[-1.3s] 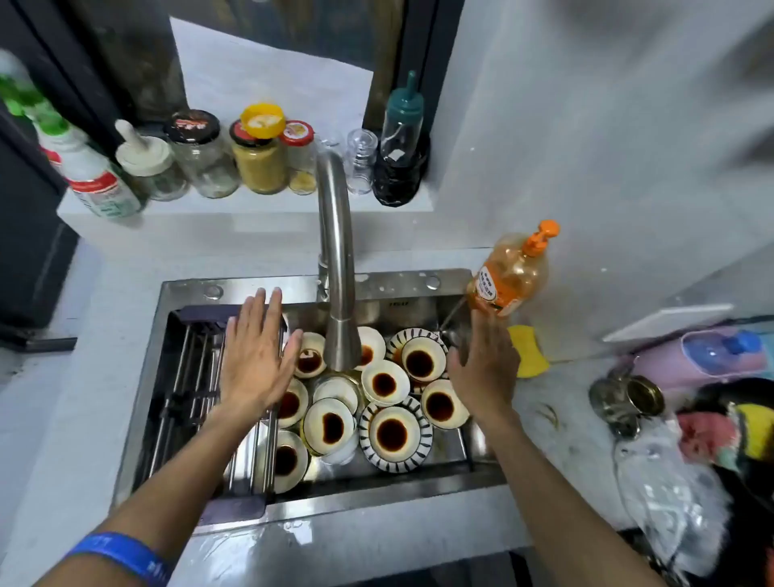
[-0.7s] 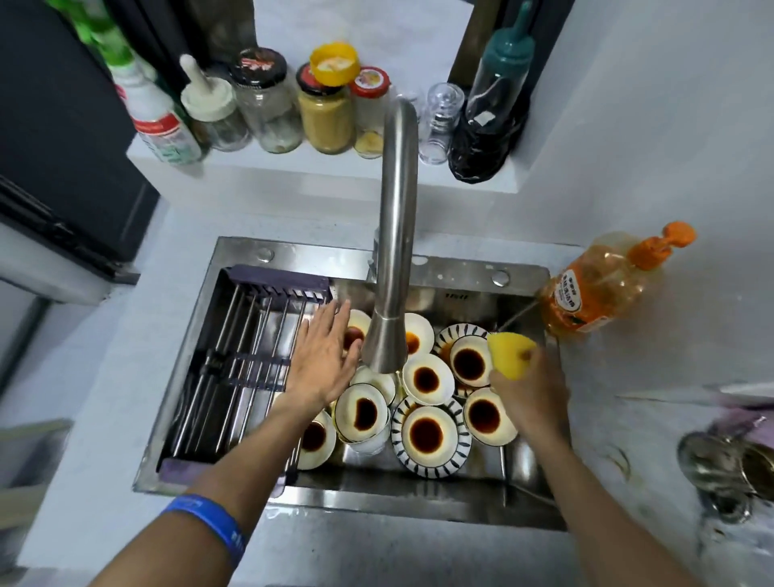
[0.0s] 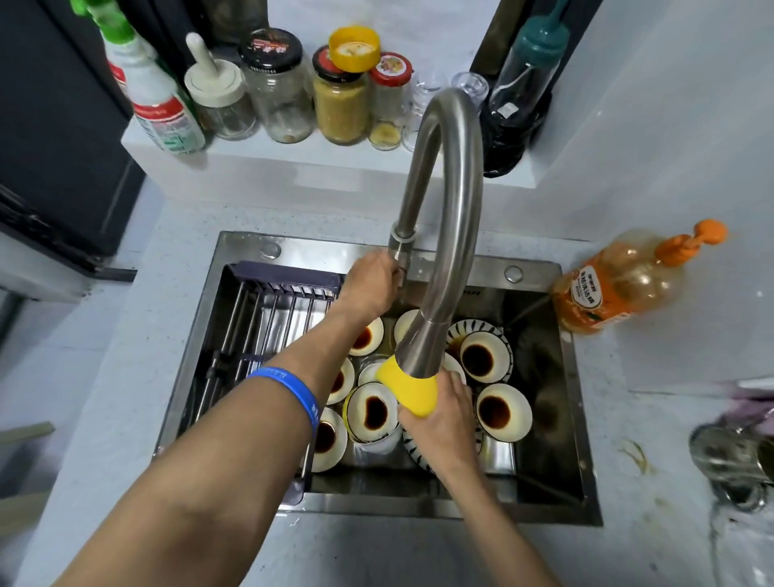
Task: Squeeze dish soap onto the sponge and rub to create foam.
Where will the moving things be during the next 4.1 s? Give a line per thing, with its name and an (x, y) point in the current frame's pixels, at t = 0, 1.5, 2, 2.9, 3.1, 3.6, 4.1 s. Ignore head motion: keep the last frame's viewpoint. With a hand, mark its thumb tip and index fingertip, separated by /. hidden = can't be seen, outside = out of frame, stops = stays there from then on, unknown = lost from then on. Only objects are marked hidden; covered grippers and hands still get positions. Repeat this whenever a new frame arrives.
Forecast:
yellow sponge: (409, 387) (609, 320) (706, 268) (594, 302) (545, 330) (415, 342) (411, 341)
left hand: (390, 276)/(389, 284) (592, 300)/(557, 307) (663, 257)/(667, 268) (550, 315)/(534, 291) (516, 329)/(496, 326) (406, 334)/(417, 321) (404, 340)/(418, 331)
right hand: (397, 407)/(425, 364) (564, 340)/(588, 343) (704, 212)/(677, 211) (567, 318)/(560, 316) (509, 331)/(519, 342) (414, 349)/(400, 351) (412, 343)/(407, 341)

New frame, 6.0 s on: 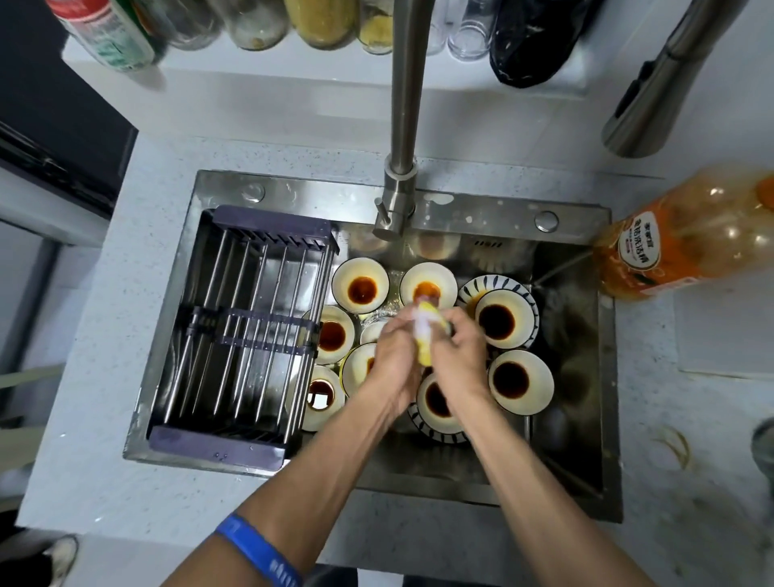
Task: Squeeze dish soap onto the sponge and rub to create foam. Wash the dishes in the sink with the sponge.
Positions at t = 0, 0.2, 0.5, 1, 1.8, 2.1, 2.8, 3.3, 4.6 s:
yellow sponge: (427, 332) (441, 334) (472, 355) (507, 349) (431, 331) (413, 340) (402, 348) (402, 330) (438, 290)
small white bowl: (446, 338) (446, 338) (446, 338) (454, 339) (443, 305) (437, 297) (421, 294) (418, 277) (391, 287)
left hand: (422, 326)/(435, 308) (437, 320)/(447, 303) (421, 336)/(431, 332) (437, 346)/(436, 316) (420, 281)/(433, 282) (403, 275)/(426, 284) (398, 260)/(414, 264) (388, 262)/(410, 240) (360, 254)/(397, 268)
right hand: (431, 324)/(424, 320) (436, 325)/(438, 316) (466, 355)/(472, 340) (497, 364)/(509, 339) (428, 346)/(419, 314) (417, 337)/(400, 307) (403, 364)/(381, 312) (404, 351)/(383, 316) (394, 308)/(404, 265)

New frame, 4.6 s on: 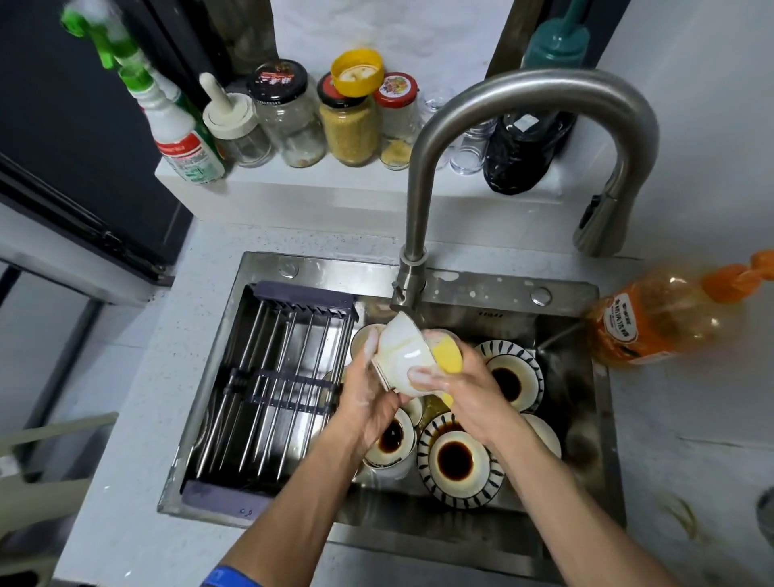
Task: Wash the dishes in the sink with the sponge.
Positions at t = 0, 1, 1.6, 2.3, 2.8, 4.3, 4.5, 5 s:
yellow sponge: (445, 361) (425, 323) (447, 326) (357, 344) (374, 350) (443, 453) (450, 452) (441, 455)
small white bowl: (405, 355) (424, 369) (411, 366) (358, 353) (334, 364) (307, 342) stops
yellow bowl with white inside: (389, 439) (389, 439) (389, 439) (389, 439) (389, 439) (388, 435) (393, 429) (399, 413)
left hand: (380, 328)/(411, 339) (425, 378)/(436, 351) (405, 350)/(405, 342) (368, 384)/(381, 350) (326, 361)/(326, 349) (368, 434)/(370, 405) (365, 429)/(378, 391) (360, 424)/(401, 384)
right hand: (408, 377)/(417, 338) (417, 338)/(406, 306) (437, 341)/(441, 304) (372, 354)/(355, 315) (373, 367)/(369, 333) (451, 439)/(449, 431) (457, 438)/(454, 430) (446, 437)/(445, 431)

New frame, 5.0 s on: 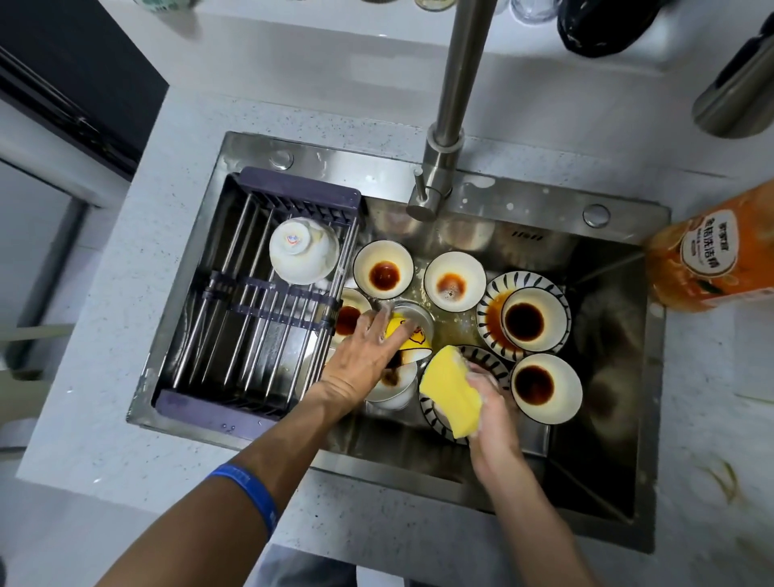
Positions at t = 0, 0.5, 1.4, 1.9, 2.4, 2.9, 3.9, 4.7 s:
yellow sponge: (451, 390) (431, 365) (428, 322) (405, 335) (407, 359) (407, 373) (499, 329) (408, 286)
yellow bowl with white inside: (406, 340) (397, 335) (425, 312) (410, 297) (424, 291) (419, 312) (428, 334) (405, 311)
left hand: (359, 349)/(411, 308) (361, 351)/(382, 299) (401, 311)/(411, 278) (386, 290)/(393, 261) (403, 287)/(418, 251) (408, 300)/(420, 274) (418, 302)/(431, 309) (419, 323)/(425, 305)
right hand: (460, 370)/(459, 364) (439, 356)/(445, 342) (425, 351)/(418, 332) (390, 354)/(371, 315) (416, 367)/(387, 341) (412, 374)/(384, 348) (463, 308)/(467, 297) (423, 298)/(407, 250)

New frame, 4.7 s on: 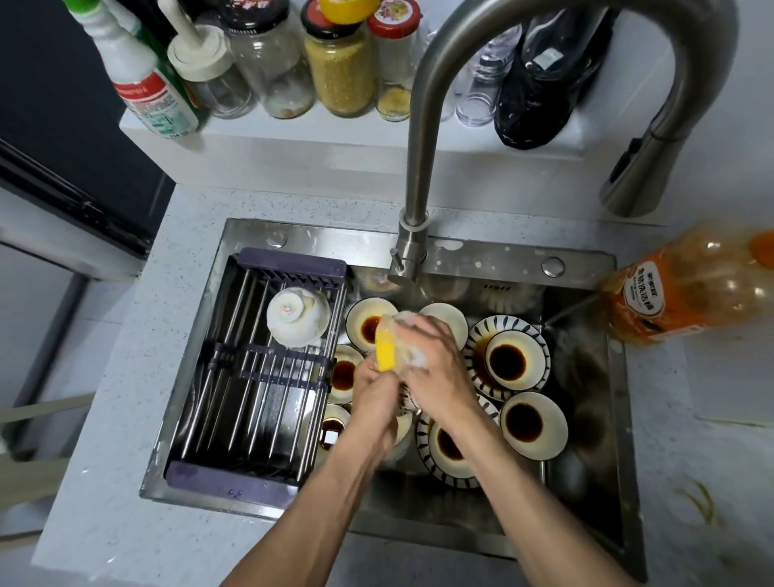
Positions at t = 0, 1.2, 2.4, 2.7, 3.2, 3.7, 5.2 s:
yellow sponge: (393, 347) (332, 352) (458, 430) (432, 440) (425, 388) (394, 409) (397, 411)
yellow bowl with white inside: (393, 369) (273, 371) (277, 377) stops
larger white bowl: (400, 430) (400, 430) (397, 421) (400, 403) (382, 412) (389, 391) (413, 368)
left hand: (406, 379)/(410, 363) (262, 351)/(259, 360) (406, 425)/(406, 415) (400, 452)/(422, 432) (360, 413)/(375, 399) (368, 370)/(386, 367) (397, 354)/(413, 337)
right hand: (407, 356)/(389, 316) (327, 346)/(333, 327) (463, 413)/(465, 401) (410, 406)/(418, 398) (403, 397)/(423, 376) (395, 413)/(381, 395) (397, 423)/(386, 396)

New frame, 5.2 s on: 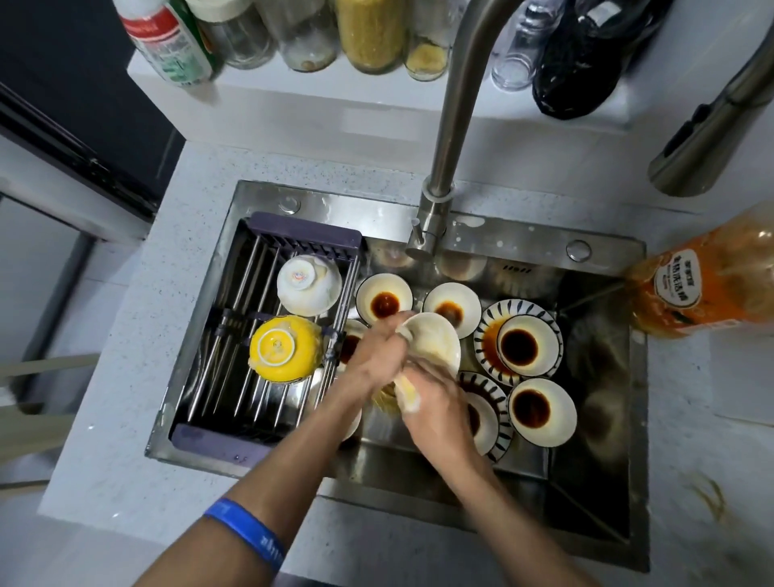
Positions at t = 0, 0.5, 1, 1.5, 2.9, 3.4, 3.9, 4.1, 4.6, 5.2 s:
yellow sponge: (408, 390) (435, 405) (397, 326) (372, 370) (459, 409) (465, 408) (420, 349) (415, 365) (410, 377) (396, 388)
larger white bowl: (427, 347) (405, 370) (370, 352) (244, 414) (252, 410) stops
small white dish bowl: (405, 352) (405, 352) (405, 352) (405, 352) (413, 366) (410, 356) (411, 350) (415, 345) (413, 336) (408, 342)
left hand: (413, 332)/(430, 315) (388, 335)/(413, 347) (401, 359)/(391, 337) (246, 392)/(261, 385) (409, 360)/(412, 325) (384, 362)/(423, 334) (395, 344)/(403, 316) (394, 335)/(404, 308) (392, 314)/(408, 304) (391, 336)/(411, 311)
right hand: (407, 401)/(397, 374) (399, 380)/(414, 355) (392, 337)/(384, 305) (366, 381)/(359, 346) (468, 397)/(468, 382) (475, 395)/(476, 382) (414, 381)/(410, 361) (407, 373)/(400, 369) (413, 399)/(399, 359) (399, 391)/(385, 373)

